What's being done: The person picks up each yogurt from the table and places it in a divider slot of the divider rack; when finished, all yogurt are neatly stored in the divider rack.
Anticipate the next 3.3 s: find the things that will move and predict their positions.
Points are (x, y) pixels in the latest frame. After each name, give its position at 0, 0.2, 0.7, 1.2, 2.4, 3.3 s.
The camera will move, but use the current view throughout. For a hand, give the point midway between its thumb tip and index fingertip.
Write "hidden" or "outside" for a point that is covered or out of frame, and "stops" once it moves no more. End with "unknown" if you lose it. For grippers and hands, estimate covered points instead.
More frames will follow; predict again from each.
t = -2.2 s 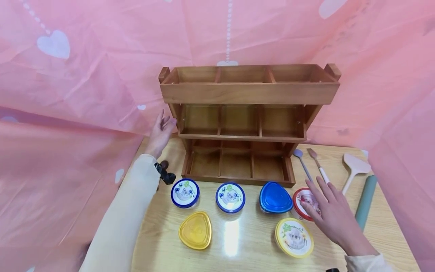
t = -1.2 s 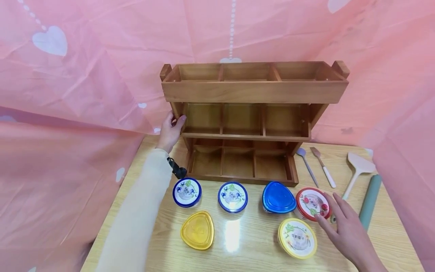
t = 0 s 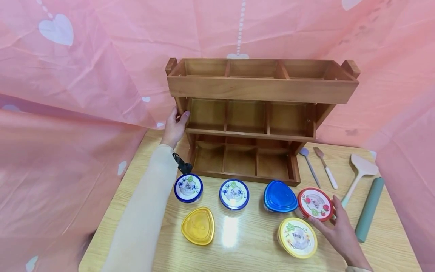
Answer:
round yogurt cup with red-rimmed lid: (315, 204) (316, 205) (315, 205) (315, 205) (321, 183) (298, 164)
right hand: (330, 204) (329, 204) (326, 204) (325, 205) (331, 183) (308, 162)

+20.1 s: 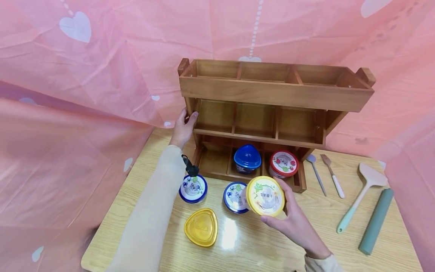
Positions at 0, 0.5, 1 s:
round yogurt cup with yellow-rimmed lid: (264, 196) (240, 178) (223, 167)
right hand: (274, 196) (250, 178) (233, 166)

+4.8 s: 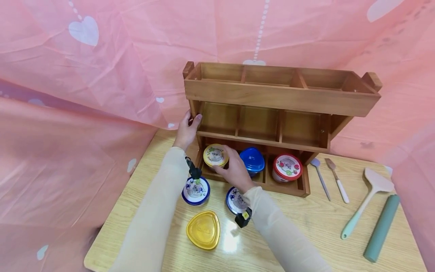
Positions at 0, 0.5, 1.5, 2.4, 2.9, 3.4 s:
round yogurt cup with blue-rimmed lid: (237, 200) (237, 200) (237, 200) (241, 200) (242, 200) (252, 197)
right hand: (225, 156) (240, 172) (260, 201) (252, 202) (252, 202) (262, 198)

